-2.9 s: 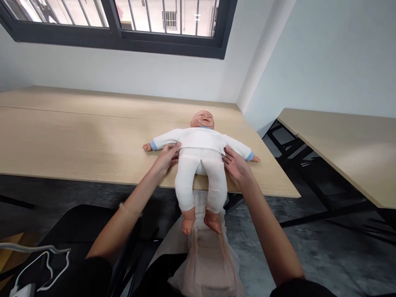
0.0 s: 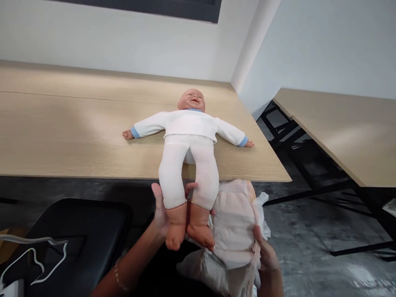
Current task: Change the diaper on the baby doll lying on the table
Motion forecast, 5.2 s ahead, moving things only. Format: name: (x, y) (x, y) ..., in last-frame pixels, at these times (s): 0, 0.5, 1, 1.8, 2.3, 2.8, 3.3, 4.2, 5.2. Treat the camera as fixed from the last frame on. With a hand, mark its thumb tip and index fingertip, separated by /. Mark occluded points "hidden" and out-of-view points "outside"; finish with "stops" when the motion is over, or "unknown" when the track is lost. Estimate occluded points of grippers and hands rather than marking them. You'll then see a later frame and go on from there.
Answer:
baby doll in white outfit: (191, 137) (188, 138) (190, 138) (185, 127) (186, 137) (183, 125) (185, 122) (186, 126) (189, 133)
white disposable diaper: (233, 235) (212, 232) (199, 232) (176, 234) (181, 232) (186, 229) (187, 227) hidden (189, 176)
left hand: (157, 184)/(195, 185) (162, 143)/(195, 147) (173, 141)/(198, 148) (178, 114)/(202, 129) (180, 140)/(199, 146) (161, 121)/(189, 131) (154, 105)/(187, 119) (172, 123)/(196, 133) (180, 198)/(181, 211)
right hand: (250, 228)/(234, 226) (235, 225)/(224, 226) (212, 193)/(202, 196) (178, 218)/(175, 217) unknown

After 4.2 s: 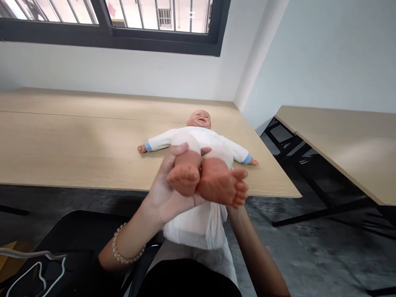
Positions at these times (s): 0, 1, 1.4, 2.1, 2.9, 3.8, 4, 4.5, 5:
white disposable diaper: hidden (199, 189) (199, 189) (203, 198) (200, 197) (197, 189) (197, 189) (197, 189) (198, 193)
left hand: (190, 143)/(208, 151) (191, 211)/(191, 224) (172, 178)/(175, 168) (190, 156)/(194, 156) (178, 155)/(181, 151) (175, 196)/(188, 185) (174, 204)/(189, 191) (174, 201)/(191, 195) (167, 203)/(184, 189)

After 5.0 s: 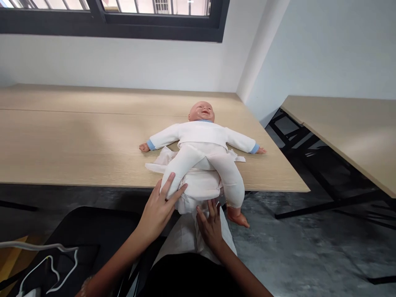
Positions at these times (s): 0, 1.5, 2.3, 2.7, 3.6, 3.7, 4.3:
white disposable diaper: (200, 188) (203, 158) (205, 162) (205, 163) (205, 163) (203, 162) (202, 161)
left hand: (170, 200)/(186, 185) (185, 199)/(184, 182) (227, 149)/(224, 152) (224, 147)/(225, 153) unknown
right hand: (204, 219)/(193, 212) (198, 133)/(198, 132) (234, 152)/(236, 151) (231, 160)/(233, 158) (240, 148)/(251, 146) (234, 140)/(247, 137) (212, 135)/(225, 131)

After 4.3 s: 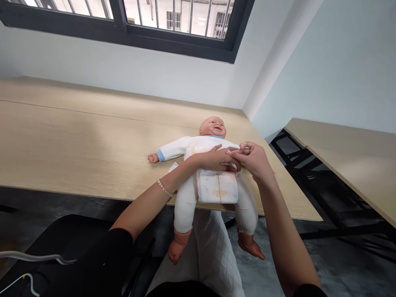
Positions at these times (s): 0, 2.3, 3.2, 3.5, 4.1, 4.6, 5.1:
left hand: (233, 171)/(237, 175) (180, 171)/(186, 164) (178, 170)/(172, 162) (175, 170)/(169, 163) (177, 170)/(171, 168) (176, 173)/(167, 173) (172, 173)/(162, 169)
right hand: (228, 154)/(240, 151) (216, 175)/(216, 164) (184, 170)/(177, 161) (174, 167)/(176, 167) (173, 167)/(174, 166) (170, 174)/(176, 171) (176, 169)/(170, 169)

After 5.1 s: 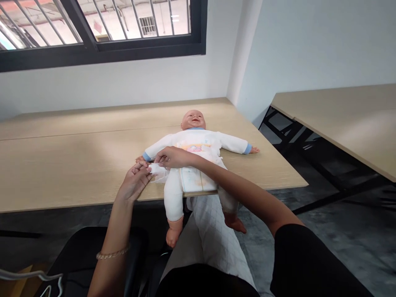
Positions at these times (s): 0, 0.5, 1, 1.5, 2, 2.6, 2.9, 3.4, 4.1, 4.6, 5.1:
left hand: (154, 169)/(147, 168) (151, 170)/(143, 166) (146, 168)/(139, 165) (148, 170)/(142, 164) (146, 168)/(140, 165) (149, 167)/(143, 164) (150, 168)/(141, 166) (148, 165)/(138, 169) (172, 162)/(164, 164) (169, 158)/(168, 159) (157, 163)/(153, 160)
right hand: (160, 166)/(155, 166) (156, 170)/(156, 167) (158, 173)/(153, 164) (149, 169)/(151, 166) (157, 160)/(157, 162) (161, 167)/(148, 168) (159, 163)/(152, 164) (158, 170)/(157, 168) (157, 154)/(159, 154) (163, 148)/(163, 148) (162, 171)/(157, 162)

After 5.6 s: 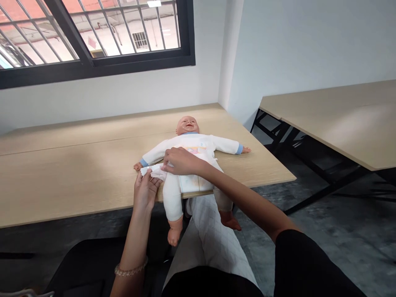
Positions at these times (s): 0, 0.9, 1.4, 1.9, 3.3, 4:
left hand: (155, 167)/(149, 166) (166, 154)/(180, 156) (185, 171)/(190, 167) (181, 170)/(184, 168) (189, 171)/(190, 159) (193, 173)/(188, 161)

